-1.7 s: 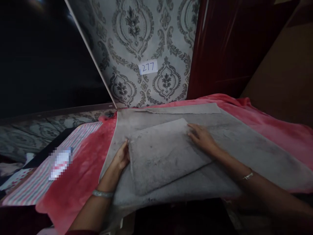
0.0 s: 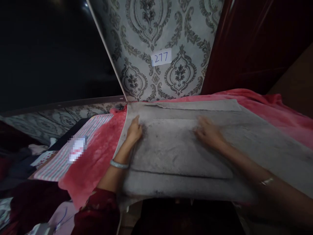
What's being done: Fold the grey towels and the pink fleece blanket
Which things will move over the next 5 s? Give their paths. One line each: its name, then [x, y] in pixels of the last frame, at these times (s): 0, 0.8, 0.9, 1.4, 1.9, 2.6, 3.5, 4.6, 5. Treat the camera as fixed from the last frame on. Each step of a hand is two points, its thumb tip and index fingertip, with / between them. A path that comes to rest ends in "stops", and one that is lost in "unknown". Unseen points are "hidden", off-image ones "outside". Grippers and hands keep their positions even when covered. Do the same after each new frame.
left hand: [143, 125]/[141, 115] [155, 132]/[154, 125] [154, 132]/[154, 125] [154, 130]/[154, 124] [155, 147]/[155, 137] [155, 146]/[153, 135] [137, 154]/[137, 153] [149, 136]/[148, 128] [150, 132]/[147, 125]
right hand: [193, 129]/[194, 117] [193, 132]/[197, 123] [194, 132]/[199, 124] [194, 130]/[199, 123] [161, 161]/[160, 144] [217, 163]/[217, 150] [177, 163]/[179, 148] [189, 138]/[193, 128] [191, 131]/[193, 123]

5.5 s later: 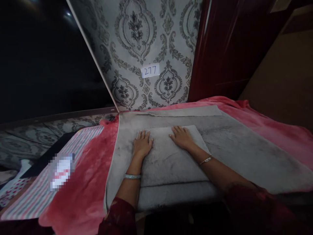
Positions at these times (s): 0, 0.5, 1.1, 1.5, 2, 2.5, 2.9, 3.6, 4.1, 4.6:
left hand: [152, 139]/[149, 133] [151, 138]/[147, 130] [143, 165]/[143, 153] [142, 166]/[143, 155] [137, 177]/[138, 165] [135, 178]/[138, 166] [143, 150]/[144, 140] [143, 151]/[143, 141] [142, 149]/[142, 140] [143, 155]/[141, 144]
right hand: [170, 135]/[171, 129] [192, 135]/[195, 128] [162, 172]/[162, 155] [204, 173]/[205, 158] [143, 179]/[138, 164] [174, 171]/[172, 155] [146, 148]/[142, 139] [144, 141]/[142, 134] [187, 133]/[188, 127] [201, 164]/[196, 148]

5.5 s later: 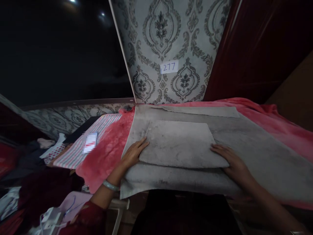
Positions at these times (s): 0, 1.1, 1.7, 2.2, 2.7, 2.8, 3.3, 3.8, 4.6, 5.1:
right hand: [220, 161]/[210, 149] [203, 124]/[203, 128] [216, 146]/[217, 149] [210, 148]/[215, 154] [212, 150]/[216, 154] [212, 150]/[215, 153] [211, 148]/[217, 153] [209, 140]/[208, 138] [192, 140]/[197, 130] [175, 143]/[173, 133]

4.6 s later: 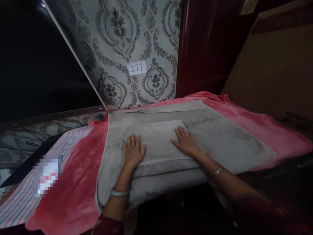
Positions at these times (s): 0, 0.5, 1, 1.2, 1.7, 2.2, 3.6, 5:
left hand: [143, 146]/[139, 136] [146, 151]/[142, 140] [148, 157]/[144, 146] [146, 155]/[143, 145] [142, 147]/[137, 138] [142, 147]/[137, 138] [132, 163]/[130, 154] [154, 179]/[155, 156]
right hand: [172, 140]/[175, 129] [157, 149]/[153, 138] [179, 158]/[177, 145] [181, 150]/[178, 142] [140, 137]/[138, 131] [177, 132]/[179, 125] [202, 159]/[199, 143] [198, 151]/[189, 145]

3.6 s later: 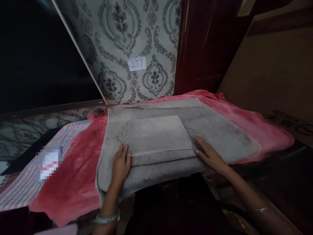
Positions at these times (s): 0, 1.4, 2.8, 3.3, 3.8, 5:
small grey towel: [156, 138] [155, 138] [158, 137] [156, 143] [231, 135] hidden
left hand: [130, 154]/[128, 146] [150, 167]/[152, 147] unknown
right hand: [195, 151]/[193, 137] [191, 144]/[183, 138] [179, 120]/[177, 120] [174, 129]/[174, 118] [308, 137]/[306, 112] unknown

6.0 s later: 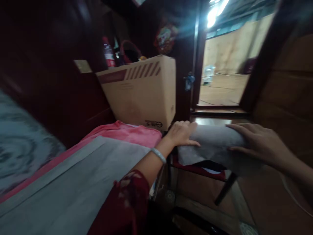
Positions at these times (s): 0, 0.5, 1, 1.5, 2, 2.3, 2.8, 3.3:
small grey towel: [218, 145] [186, 154] hidden hidden hidden hidden hidden hidden
large grey towel: [73, 189] [73, 189] [73, 189] [73, 189] [73, 189] [73, 189] [73, 189] [10, 233]
left hand: [201, 146]/[197, 126] [146, 186]/[146, 164] outside outside unknown

